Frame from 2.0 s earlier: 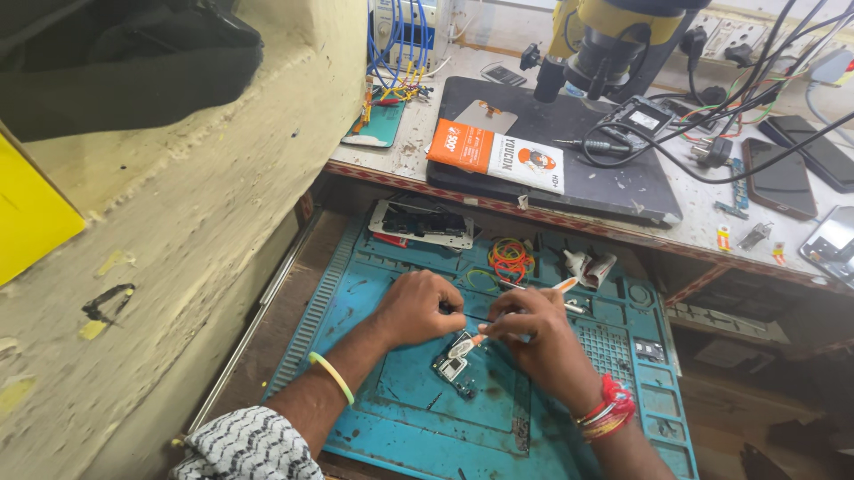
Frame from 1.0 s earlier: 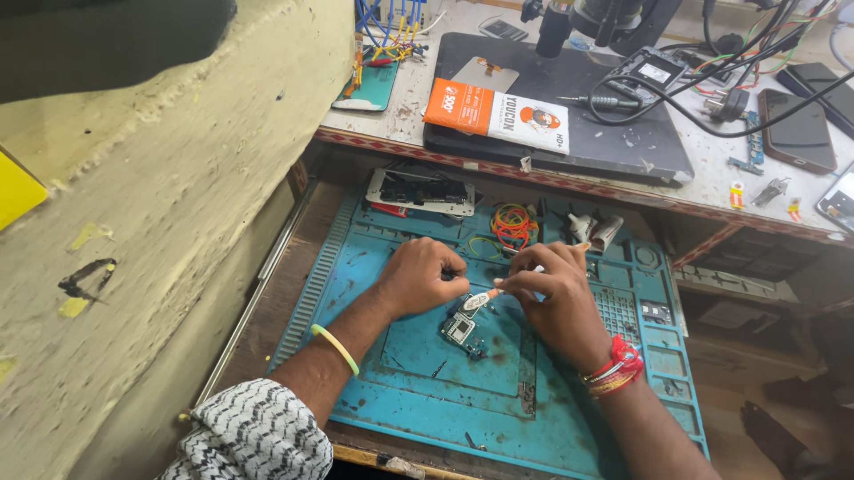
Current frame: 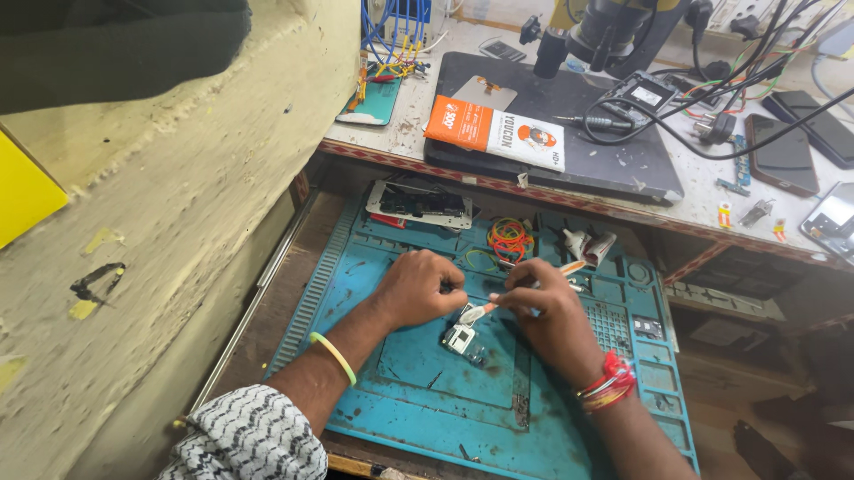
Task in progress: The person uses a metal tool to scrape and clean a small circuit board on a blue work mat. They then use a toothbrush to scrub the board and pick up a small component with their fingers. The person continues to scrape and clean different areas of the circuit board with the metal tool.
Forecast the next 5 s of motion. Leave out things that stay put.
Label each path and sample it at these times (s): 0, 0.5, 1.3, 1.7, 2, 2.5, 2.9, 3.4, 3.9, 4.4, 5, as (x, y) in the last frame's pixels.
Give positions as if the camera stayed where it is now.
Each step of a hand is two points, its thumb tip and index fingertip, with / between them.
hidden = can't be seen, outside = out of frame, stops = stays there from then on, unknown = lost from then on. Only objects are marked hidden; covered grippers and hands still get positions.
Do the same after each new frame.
orange and white toothbrush: (522, 291) (523, 295) (537, 290) (540, 288) (545, 288) (525, 292) (539, 284) (531, 291) (540, 287) (528, 298) (533, 301)
right hand: (507, 308)/(494, 299) (503, 312)/(490, 304) (514, 302)/(508, 293) (514, 300)/(505, 294) (516, 296)/(510, 289) (506, 309)/(493, 297) (514, 295)/(503, 285) (502, 304)/(497, 299) (513, 298)/(505, 288) (505, 314)/(495, 305) (506, 314)/(498, 307)

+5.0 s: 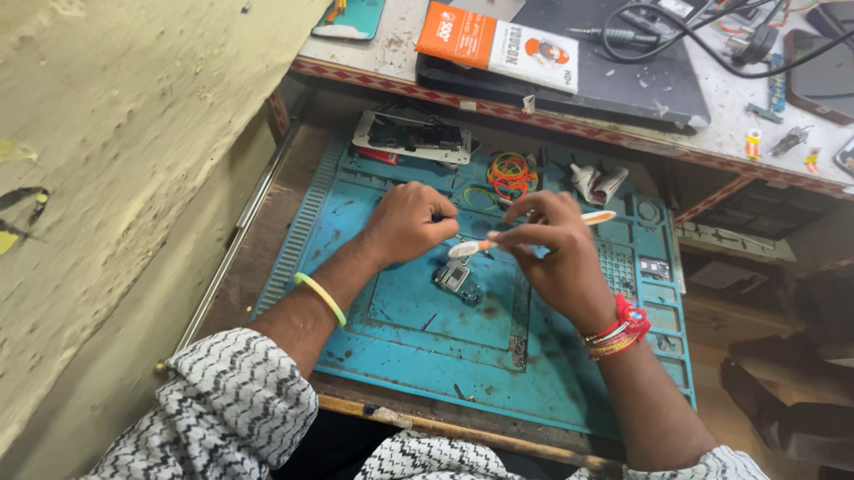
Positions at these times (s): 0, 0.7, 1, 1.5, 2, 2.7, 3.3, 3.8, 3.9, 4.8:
orange and white toothbrush: (531, 233) (525, 232) (525, 229) (538, 221) (516, 233) (527, 256) stops
small phone circuit board with long thin arm: (455, 275) (457, 271) (457, 272) (454, 267) (456, 271) (472, 232) (473, 236) (492, 213) (506, 209) (514, 224)
left hand: (453, 225)/(452, 222) (455, 222)/(450, 222) (456, 223)/(454, 221) (451, 222)/(447, 222) (455, 224)/(450, 225) (449, 194)/(445, 198) (451, 199)/(445, 206) (454, 190)/(452, 188) (461, 206)/(462, 204) (483, 251)/(495, 178)
right hand: (502, 248)/(493, 241) (500, 251)/(486, 243) (504, 252)/(485, 239) (511, 237)/(499, 225) (502, 252)/(483, 239) (474, 288)/(497, 183) (478, 269)/(493, 198) (512, 229)/(540, 178) (536, 211)/(567, 172) (542, 203)/(559, 181)

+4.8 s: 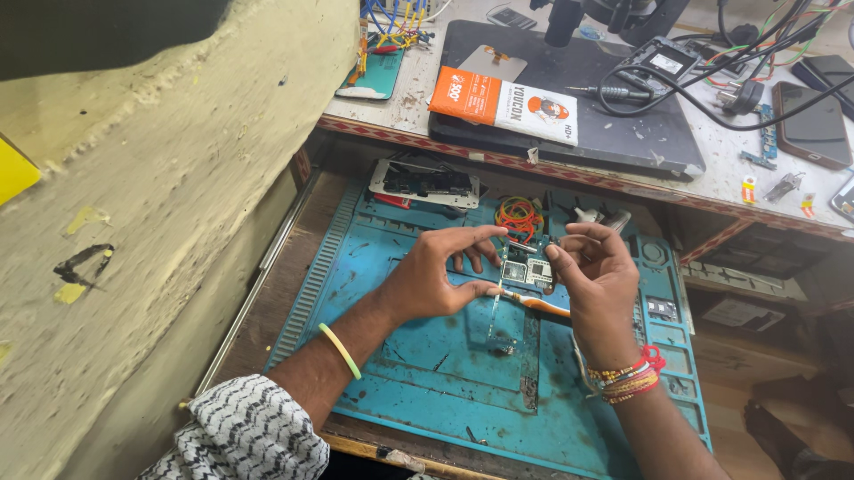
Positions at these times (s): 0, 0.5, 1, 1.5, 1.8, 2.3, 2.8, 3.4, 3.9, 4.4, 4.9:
small phone circuit board with long thin arm: (526, 271) (523, 270) (520, 274) (518, 276) (518, 275) (507, 260) (507, 261) (526, 247) stops
left hand: (496, 297)/(507, 228) (492, 297)/(507, 237) (490, 285)/(487, 278) (494, 279)/(482, 280) (488, 271)/(485, 277) (479, 259)/(474, 260) (479, 260)/(472, 262) (485, 322)/(491, 189) (489, 341)/(502, 208) (489, 338)/(507, 218) (490, 335)/(505, 224)
right hand: (552, 250)/(567, 229) (545, 251)/(554, 231) (542, 255)/(551, 233) (539, 260)/(550, 238) (541, 257)/(550, 234) (527, 273)/(542, 220) (505, 288)/(530, 212) (526, 269)/(556, 215) (525, 271)/(552, 222) (522, 273)/(549, 225) (520, 279)/(555, 215)

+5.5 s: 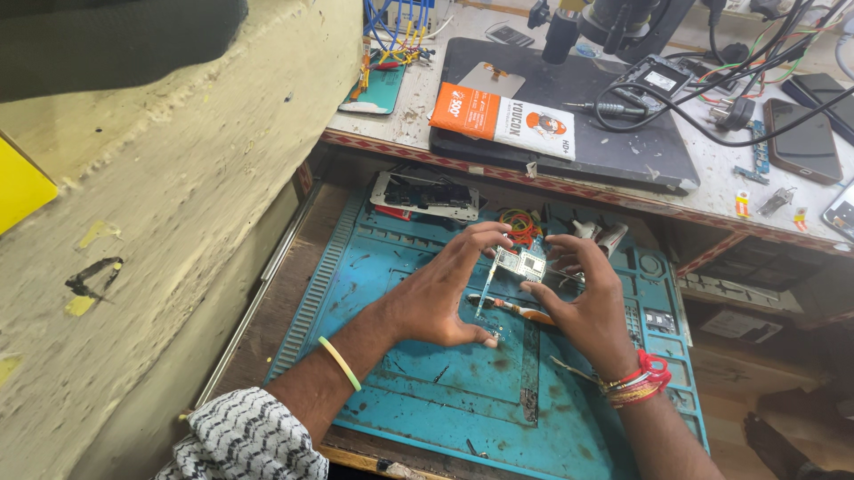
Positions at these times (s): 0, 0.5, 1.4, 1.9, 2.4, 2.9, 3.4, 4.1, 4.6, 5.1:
left hand: (491, 351)/(508, 242) (492, 351)/(508, 242) (492, 350)/(507, 240) (488, 347)/(513, 252) (490, 352)/(515, 251) (491, 352)/(514, 245) (487, 346)/(510, 246) (490, 347)/(506, 248) (493, 348)/(504, 247) (492, 351)/(498, 258)

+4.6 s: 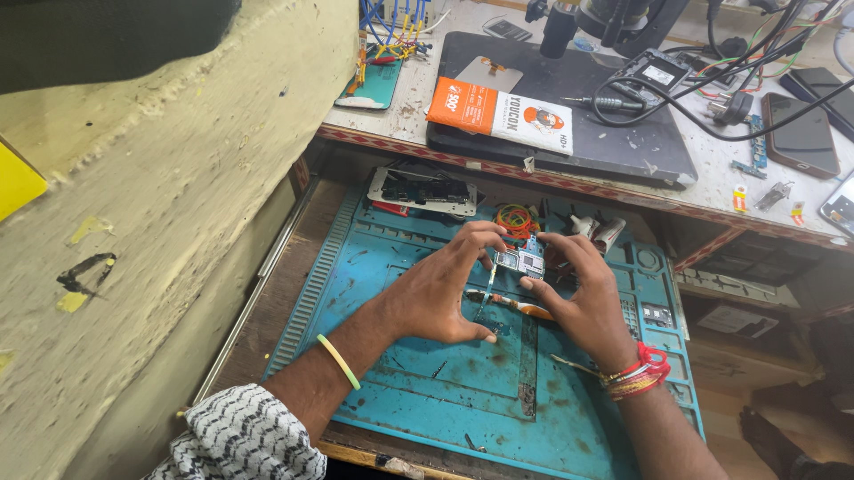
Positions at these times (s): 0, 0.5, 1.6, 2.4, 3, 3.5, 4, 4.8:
small phone circuit board with long thin arm: (520, 261) (520, 262) (518, 259) (505, 252) (502, 249) (501, 237) (514, 254) (505, 274)
left hand: (490, 343)/(501, 242) (490, 347)/(495, 253) (489, 344)/(477, 278) (491, 332)/(491, 234) (492, 332)/(492, 233) (493, 321)/(486, 218) (490, 340)/(505, 234) (485, 271)/(481, 224)
right hand: (523, 283)/(540, 237) (521, 285)/(543, 237) (519, 286)/(553, 224) (496, 335)/(483, 282) (498, 335)/(479, 280) (505, 318)/(505, 262) (514, 290)/(546, 218) (518, 296)/(530, 245)

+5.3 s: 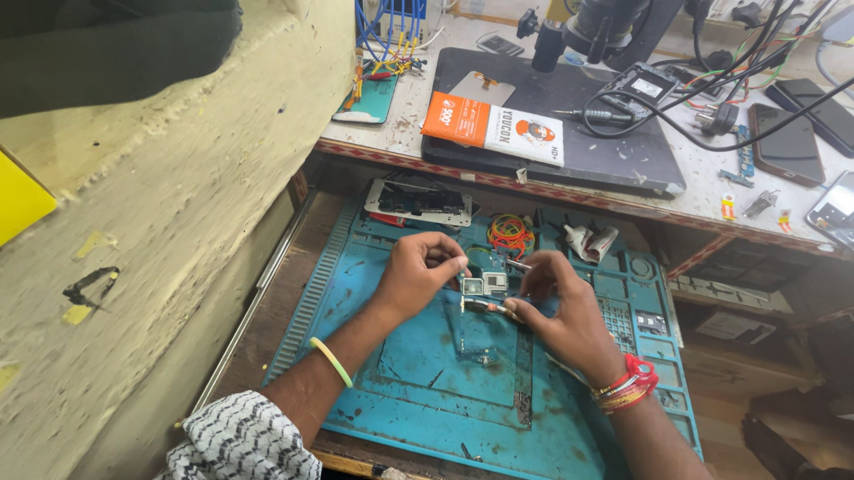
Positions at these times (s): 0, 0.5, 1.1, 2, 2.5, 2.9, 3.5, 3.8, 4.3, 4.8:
orange and white toothbrush: (512, 313) (541, 321) (586, 291) (581, 293) (562, 293) (594, 288) (571, 330) (620, 353) stops
small phone circuit board with long thin arm: (484, 283) (472, 265) (491, 287) (484, 292) (487, 287) (487, 286) (483, 291) (485, 303) (484, 296) (480, 293)
thin metal scraping tool: (522, 265) (522, 265) (522, 265) (522, 265) hidden hidden hidden hidden hidden (542, 271)
left hand: (463, 260)/(462, 262) (448, 246)/(447, 245) (465, 261)/(465, 261) (475, 277)/(486, 276) (468, 271)/(487, 276) (464, 268)/(483, 273) (460, 274)/(480, 274) (473, 286)/(484, 287) (482, 294)/(484, 282) (476, 284)/(479, 282)
right hand: (509, 305)/(525, 269) (514, 321)/(502, 307) (519, 300)/(522, 267) (520, 286)/(535, 275) (493, 302)/(497, 285) (532, 275)/(538, 263) (511, 313)/(518, 250) (502, 324)/(504, 264) (504, 320)/(507, 257) (554, 283)/(558, 267)

